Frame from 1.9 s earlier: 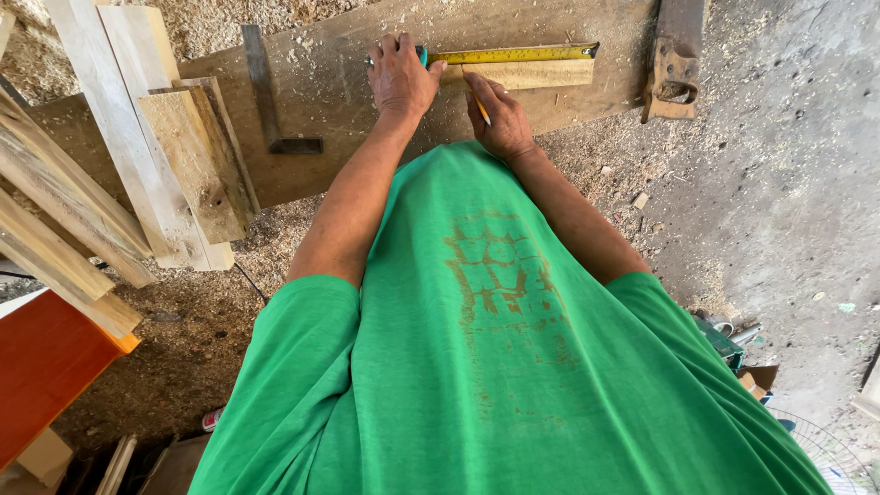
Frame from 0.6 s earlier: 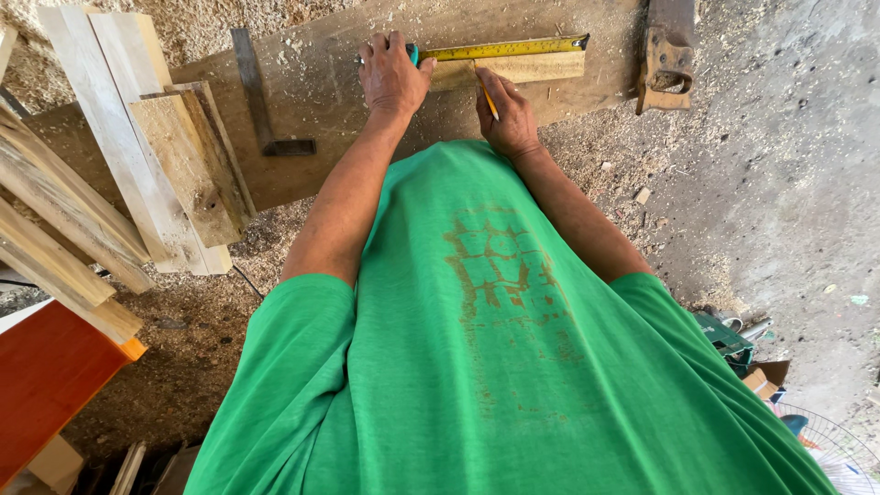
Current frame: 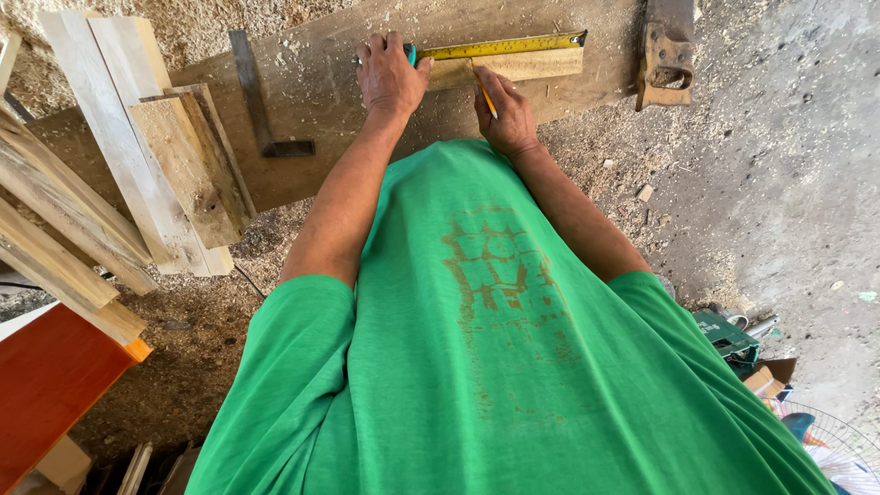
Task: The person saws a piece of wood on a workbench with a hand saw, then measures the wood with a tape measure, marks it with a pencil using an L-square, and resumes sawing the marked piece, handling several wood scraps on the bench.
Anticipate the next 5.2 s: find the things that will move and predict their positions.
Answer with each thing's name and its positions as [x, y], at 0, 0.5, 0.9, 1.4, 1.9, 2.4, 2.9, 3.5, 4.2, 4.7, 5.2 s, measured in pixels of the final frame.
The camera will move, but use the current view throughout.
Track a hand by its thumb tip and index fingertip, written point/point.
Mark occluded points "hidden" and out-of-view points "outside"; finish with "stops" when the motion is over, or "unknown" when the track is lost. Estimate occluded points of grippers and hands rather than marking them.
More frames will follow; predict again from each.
teal and black tape measure: [408, 55] [409, 56] [410, 55] [415, 51] [337, 70] [336, 100] [331, 108] stops
yellow pencil: [487, 99] [488, 99] [489, 98] [493, 103] [468, 108] [416, 86] [433, 52] [436, 71] outside [567, 38] [503, 53]
short pale wood block: [506, 67] [506, 67] [506, 67] [506, 67] [506, 67] [506, 67] [502, 58] [503, 60] [437, 37] [433, 61] [433, 61]
metal L-square: [254, 106] [254, 106] [254, 106] [254, 106] [254, 106] [254, 106] [257, 107] [261, 131] [269, 54] [303, 54] [275, 103]
left hand: [433, 60]/[395, 32] [434, 60]/[396, 33] [434, 61]/[397, 34] [438, 49]/[407, 38] [361, 60]/[329, 56] [319, 73]/[292, 77] [283, 120]/[243, 127] [272, 113]/[245, 119] [252, 46]/[234, 36] [293, 56]/[282, 57] [292, 123]/[264, 119]
right hand: [478, 90]/[477, 65] [479, 91]/[478, 65] [480, 90]/[478, 65] [481, 95]/[481, 79] [453, 106]/[458, 103] [419, 99]/[417, 75] [442, 93]/[442, 22] [444, 101]/[442, 44] [491, 44]/outside [542, 49]/[538, 51] [496, 67]/[490, 66]

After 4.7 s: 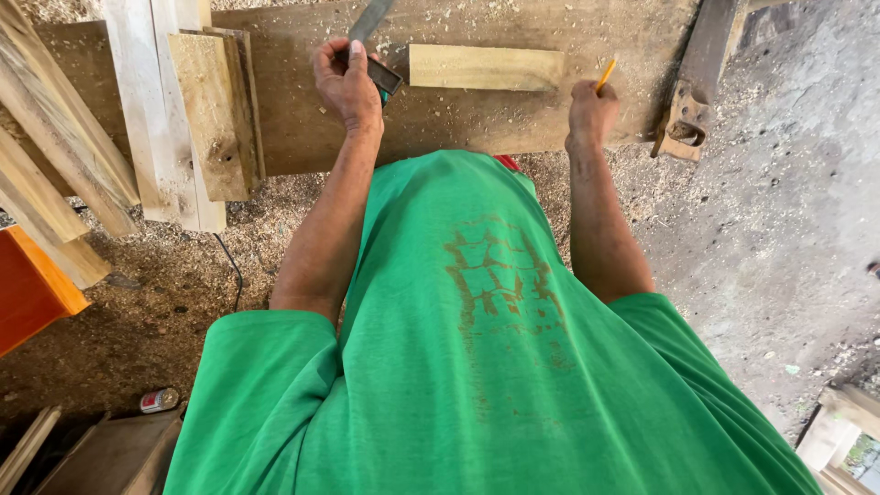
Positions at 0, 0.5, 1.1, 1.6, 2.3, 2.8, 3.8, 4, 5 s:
teal and black tape measure: [382, 91] [382, 91] [414, 85] [468, 126] [533, 78] [542, 64] [604, 63] [611, 60] [627, 61]
yellow pencil: [605, 76] [544, 76] [492, 65] [505, 44] [602, 17] [614, 14] outside [592, 4] [589, 7]
short pale wood block: [485, 67] [485, 67] [485, 67] [485, 67] [477, 59] [473, 60] [509, 59] [512, 57] [539, 48]
metal L-square: [362, 30] [315, 71] [325, 83] stops
left hand: [350, 30]/[339, 27] [326, 95]/[300, 85] [439, 101]/[398, 35] [464, 102]/[472, 98] [488, 63]/[509, 59] [493, 50]/[517, 50] [549, 51]/[582, 47] [553, 51]/[584, 50] [569, 49]/[604, 42]
right hand: [580, 80]/[576, 82] [534, 87]/[528, 85] [470, 77]/[468, 72] [466, 73]/[479, 79] outside/[569, 31] outside/[578, 13] [571, 5]/[571, 12] [563, 33]/[563, 22] [570, 41]/[568, 33]

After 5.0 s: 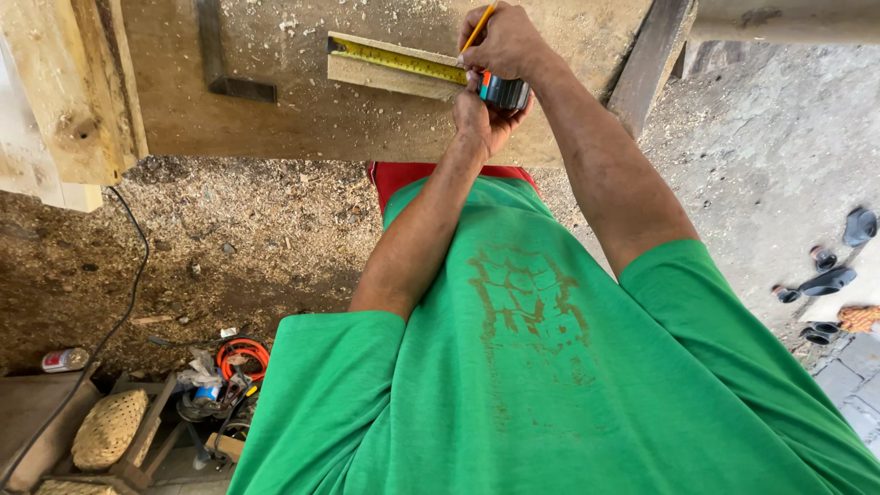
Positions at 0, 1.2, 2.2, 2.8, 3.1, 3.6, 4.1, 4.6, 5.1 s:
teal and black tape measure: [502, 92] [496, 105] [334, 101] stops
yellow pencil: [480, 26] [509, 14] [480, 86] [529, 134] [514, 129] [478, 115] [478, 103] [472, 168] [372, 46]
short pale wood block: [406, 67] [429, 71] stops
metal L-square: [212, 55] [212, 55] [254, 9] [453, 64] [450, 81] [454, 93] [454, 95] [455, 97] outside
left hand: [467, 63]/[505, 61] [459, 68]/[491, 73] [287, 46]/[219, 68] [435, 25]/outside [444, 39]/[471, 1] [459, 66]/[458, 21] [456, 64]/[455, 28] [461, 60]/[460, 23] [228, 5]/outside
right hand: [461, 58]/[459, 49] [471, 28]/[477, 26] [459, 61]/[458, 53] [523, 106]/[523, 107] [506, 114]/[509, 103] [471, 114]/[478, 86] [471, 101]/[477, 72] [462, 159]/[460, 142] [368, 66]/[387, 63]

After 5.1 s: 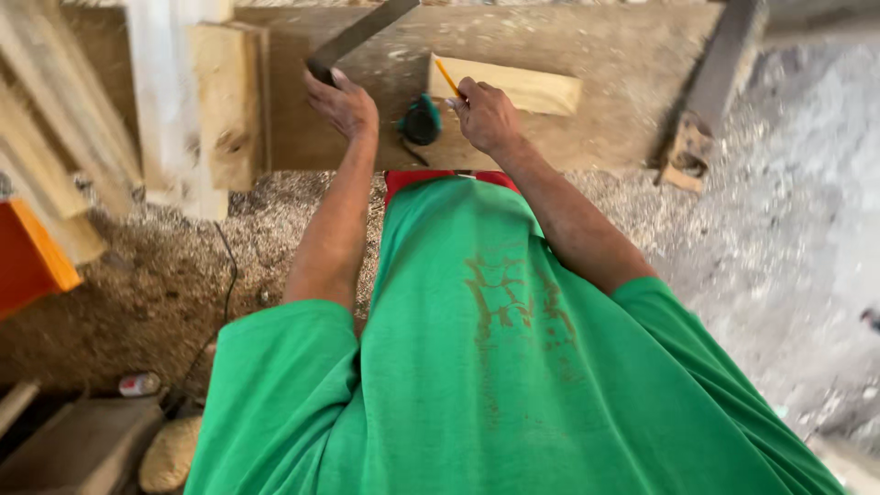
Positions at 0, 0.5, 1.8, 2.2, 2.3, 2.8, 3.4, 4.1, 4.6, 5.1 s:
yellow pencil: [448, 78] [382, 87] hidden hidden hidden hidden hidden hidden hidden hidden
short pale wood block: [505, 87] [505, 87] [629, 94] [713, 59] [712, 58] [729, 57] [729, 58] [720, 61] stops
metal L-square: [355, 36] [339, 77] stops
hand saw with wooden handle: [715, 85] [715, 85] [860, 101] outside outside outside outside outside outside outside
left hand: [335, 54]/[295, 51] [378, 102]/[331, 71] [624, 121]/[640, 70] [702, 86]/[734, 32] [697, 84]/[731, 28] [737, 45]/outside [741, 48]/[707, 17] [732, 56]/[699, 18] [728, 56]/[696, 23] [729, 58]/[691, 28]
right hand: [445, 94]/[459, 91] [394, 74]/[409, 70] [720, 162]/[727, 164] [782, 165]/[775, 174] [796, 162]/[789, 174] [817, 142]/[834, 122] [805, 142]/[809, 123] [813, 195]/[813, 173] [839, 176]/[841, 154] [820, 167]/[824, 146]

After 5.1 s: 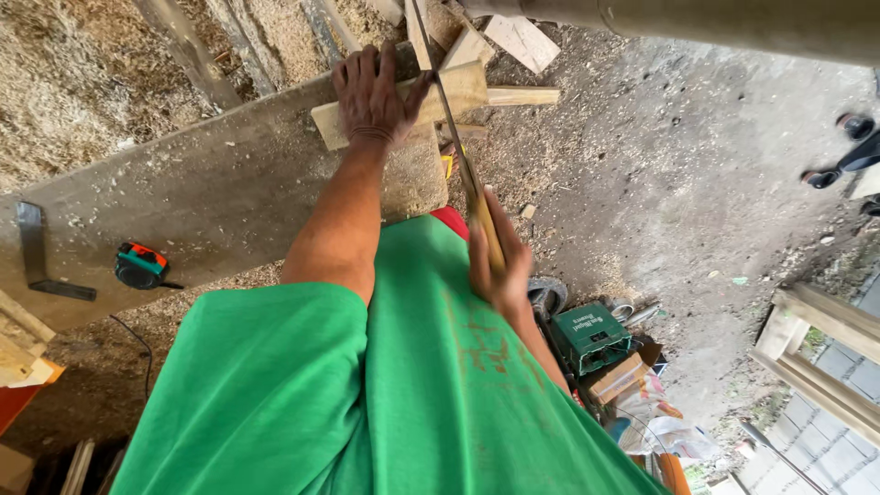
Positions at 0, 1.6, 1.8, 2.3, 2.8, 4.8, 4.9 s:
hand saw with wooden handle: [457, 140] [470, 194] [443, 102] [439, 105] [435, 98] [432, 83] [428, 74]
right hand: [479, 228]/[489, 196] [514, 274]/[506, 241] [462, 174]/[469, 149] [457, 173]/[465, 149] [450, 163]/[461, 135] [451, 151]/[454, 129] [441, 137]/[447, 116]

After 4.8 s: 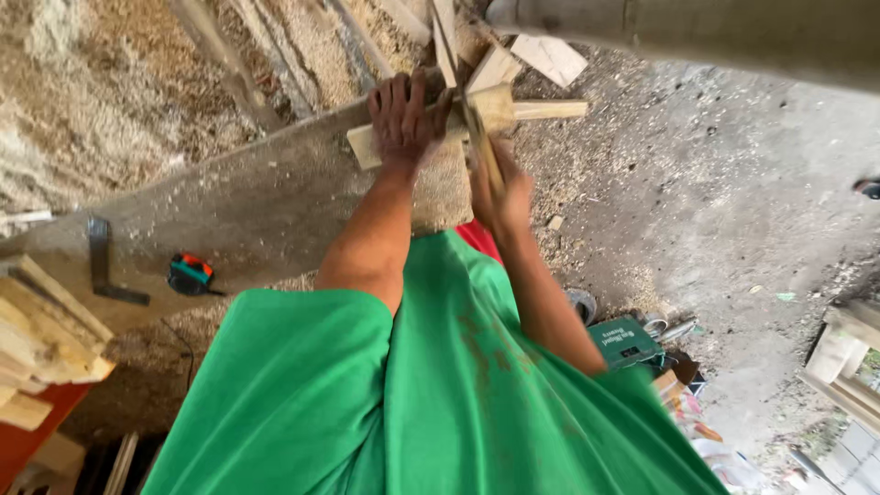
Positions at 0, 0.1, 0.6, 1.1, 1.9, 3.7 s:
short pale wood block: [430, 125] [430, 129] [428, 130] [429, 130] [428, 129] [401, 120]
hand saw with wooden handle: [466, 103] [463, 94] [459, 98] [462, 101] [478, 162] [523, 202]
left hand: [446, 97]/[417, 71] [448, 96]/[417, 74] [444, 98]/[414, 74] [444, 96]/[414, 73] [441, 96]/[414, 73] [444, 148]/[424, 89]
right hand: [484, 168]/[486, 145] [474, 154]/[480, 133] [466, 146]/[475, 133] [474, 165]/[486, 140] [493, 236]/[502, 201] [519, 267]/[537, 241]

